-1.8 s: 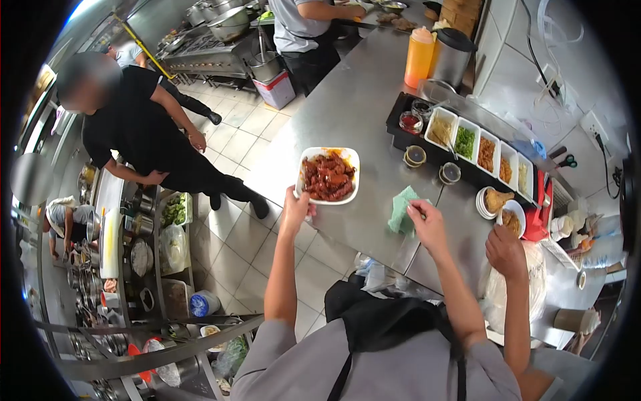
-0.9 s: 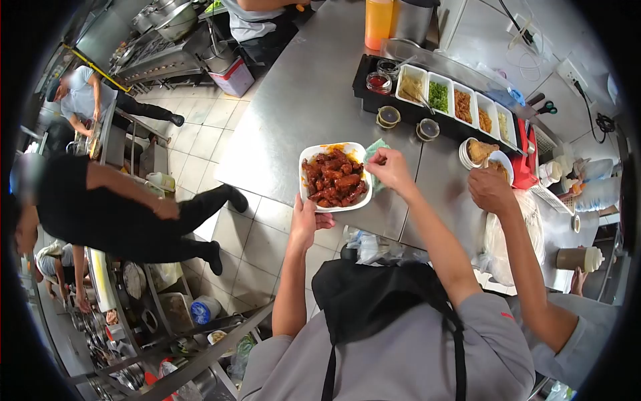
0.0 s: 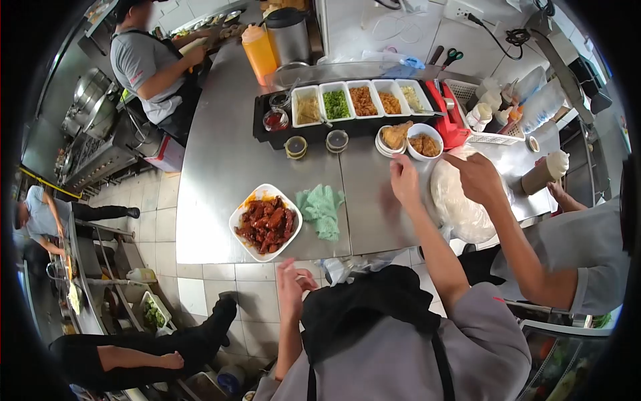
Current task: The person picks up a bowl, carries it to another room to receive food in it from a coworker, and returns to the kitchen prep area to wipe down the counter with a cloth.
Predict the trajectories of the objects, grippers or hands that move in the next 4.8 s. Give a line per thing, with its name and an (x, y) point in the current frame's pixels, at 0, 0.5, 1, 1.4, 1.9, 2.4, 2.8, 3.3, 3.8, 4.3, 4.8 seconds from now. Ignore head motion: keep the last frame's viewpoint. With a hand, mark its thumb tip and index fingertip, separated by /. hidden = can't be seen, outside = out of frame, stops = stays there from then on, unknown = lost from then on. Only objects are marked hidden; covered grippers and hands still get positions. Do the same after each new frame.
green cleaning cloth: (320, 210) (320, 210) (320, 210) (320, 210) (320, 210) (300, 190) (303, 180) (300, 180) (281, 190) (298, 205) (313, 222)
small white dish with fried chicken leg: (395, 136) (394, 138) (391, 135) (366, 141) (341, 144) stops
small lidded cup of dark sauce: (337, 140) (337, 140) (337, 140) (316, 144) (309, 145) stops
left hand: (291, 268)/(293, 260) (373, 148)/(369, 141) (375, 142)/(370, 135) (341, 151)/(338, 145) (272, 254)/(264, 240) (269, 257)/(251, 241) (243, 257)/(237, 236) (242, 254)/(237, 236) (245, 256)/(240, 239) (247, 253)/(237, 237) (256, 253)/(243, 237)
right hand: (393, 162)/(393, 159) (398, 156)/(397, 153) (398, 158)/(399, 152) (375, 163)/(375, 159) (343, 167)/(342, 161) (291, 168)/(295, 166) (254, 190)/(257, 188) (266, 200)/(264, 198) (278, 204)/(276, 202) (295, 224)/(292, 219) (303, 233)/(306, 233)

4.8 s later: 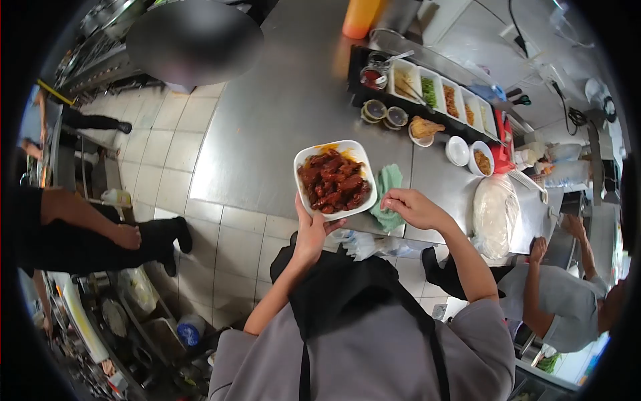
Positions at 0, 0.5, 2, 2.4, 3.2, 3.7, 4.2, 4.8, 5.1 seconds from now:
white square bowl of red glazed meat: (335, 180) (364, 185) (340, 177) (341, 176) (348, 182) (351, 178) stops
green cleaning cloth: (388, 196) (430, 228) (376, 144) (401, 174) (398, 222) (409, 225) (400, 209) (411, 214) (392, 221)
left hand: (322, 212)/(303, 189) (398, 219)/(410, 197) (326, 139)/(331, 132) (323, 139)/(330, 133) (311, 174)/(309, 162) (325, 204)/(319, 193) (356, 216)/(342, 194) (353, 216)/(335, 192) (353, 218)/(336, 193)
right hand: (385, 206)/(385, 206) (449, 236)/(446, 226) (384, 146)/(381, 144) (395, 165)/(391, 164) (400, 218)/(397, 210) (411, 214)/(414, 209) (401, 197)/(406, 192) (433, 197)/(431, 200) (394, 199)/(392, 189)

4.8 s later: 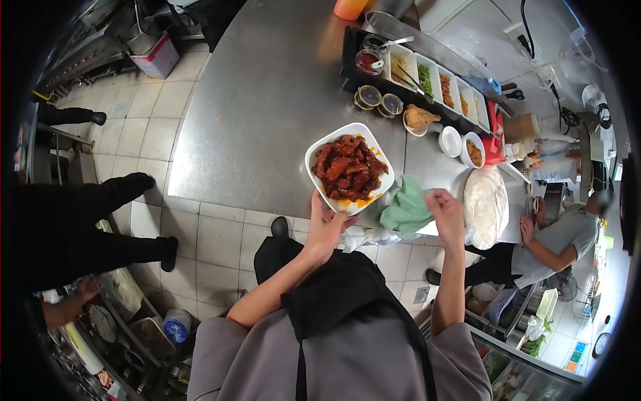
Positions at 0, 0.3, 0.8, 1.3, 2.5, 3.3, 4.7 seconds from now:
green cleaning cloth: (406, 208) (387, 215) (393, 215) (401, 223) (383, 210) (377, 219) (373, 222)
left hand: (347, 211)/(326, 184) (347, 213)/(326, 185) (346, 208)/(336, 187) (383, 231)/(380, 214) (347, 203)/(345, 189) (350, 208)/(351, 191) (355, 218)/(359, 199)
right hand: (431, 192)/(427, 194) (390, 193)/(388, 183) (381, 206)/(376, 197) (424, 220)/(416, 219) (394, 204)/(382, 192) (389, 206)/(377, 203) (379, 209)/(379, 203)

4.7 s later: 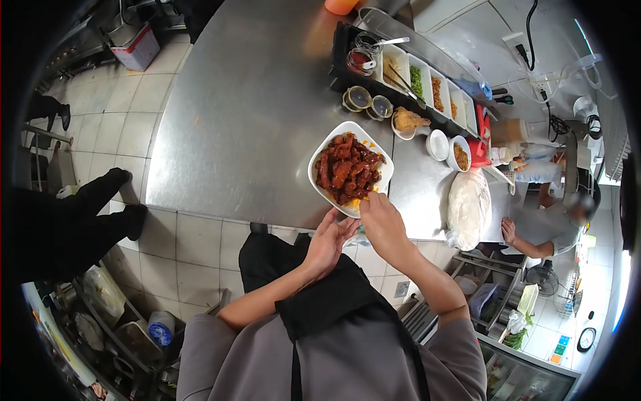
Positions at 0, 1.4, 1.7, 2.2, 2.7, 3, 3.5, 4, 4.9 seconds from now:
green cleaning cloth: (362, 231) (375, 241) (381, 244) (379, 228) (352, 226) (387, 229) (381, 236) (390, 191) (390, 151)
left hand: (343, 227)/(346, 206) (351, 243)/(353, 213) (369, 243)/(372, 235) (301, 173)/(298, 160) (319, 193)/(319, 188) (331, 220)/(330, 223) (381, 250)/(389, 233) (329, 137)/(328, 137) (335, 124)/(331, 127)
right hand: (368, 217)/(367, 212) (390, 246)/(390, 243) (382, 250)/(385, 240) (379, 227)/(384, 220) (351, 234)/(351, 225) (399, 228)/(400, 221) (383, 240)/(378, 230) (399, 180)/(390, 172) (384, 135)/(388, 131)

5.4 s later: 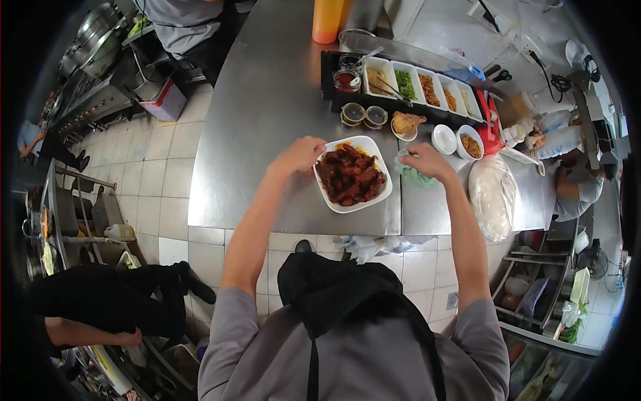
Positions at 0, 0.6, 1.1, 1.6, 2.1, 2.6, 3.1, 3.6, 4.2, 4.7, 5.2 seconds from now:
white square bowl of red glazed meat: (352, 174) (353, 174) (351, 174) (350, 173) (349, 172) (349, 172) (345, 172) (333, 166) (328, 163) (334, 182) (245, 233)
green cleaning cloth: (414, 171) (411, 163) (410, 159) (416, 199) (411, 212) (411, 217) (398, 184) (381, 188) (341, 205) (361, 184) (379, 164)
left hand: (324, 146)/(327, 150) (320, 150)/(322, 154) (316, 153)/(320, 157) (314, 158)/(316, 166) (398, 217)/(400, 214) (411, 233)/(421, 221) (352, 134)/(351, 130) (306, 152)/(309, 155) (312, 192)/(313, 187) (310, 215)/(315, 209) (232, 275)/(236, 265)
right hand: (398, 161)/(405, 158) (392, 157)/(400, 149) (399, 159)/(400, 149) (411, 194)/(403, 190) (425, 198)/(418, 194) (421, 224)/(424, 221) (405, 177)/(404, 170) (389, 173)/(383, 165) (357, 191)/(347, 187) (362, 164)/(349, 158) (367, 174)/(374, 163)

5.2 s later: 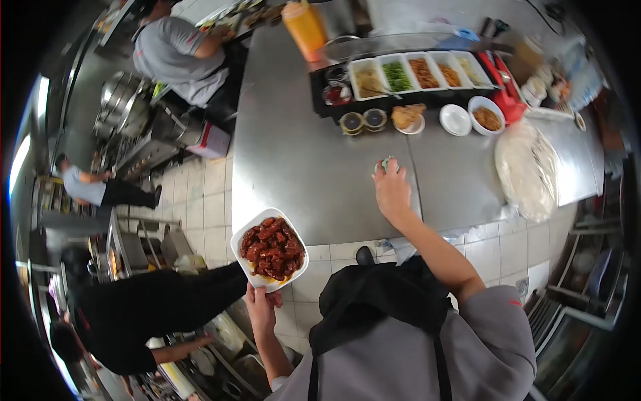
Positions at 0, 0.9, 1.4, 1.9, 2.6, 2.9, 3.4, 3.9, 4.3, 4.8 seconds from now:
white square bowl of red glazed meat: (270, 250) (232, 267) (353, 178) (447, 170) (453, 161) stops
green cleaning cloth: (386, 165) (362, 175) (389, 258) (451, 246) (296, 104) (268, 69) (221, 163) (318, 92) hidden hidden
left hand: (260, 284)/(264, 276) (225, 298)/(227, 289) (320, 207)/(328, 199) (424, 185)/(426, 179) (247, 232)/(237, 224) (249, 231)/(243, 223) (249, 232)/(242, 225) (240, 304)/(232, 300) (254, 293)/(245, 286) (255, 306)/(244, 300)
right hand: (375, 178)/(381, 166) (354, 171)/(355, 168) (370, 244)/(369, 238) (444, 224)/(436, 226) (290, 88)/(294, 84) (266, 72)/(267, 69) (226, 154)/(221, 156) (312, 96)/(316, 91) (227, 211)/(229, 207) (245, 196)/(243, 192)

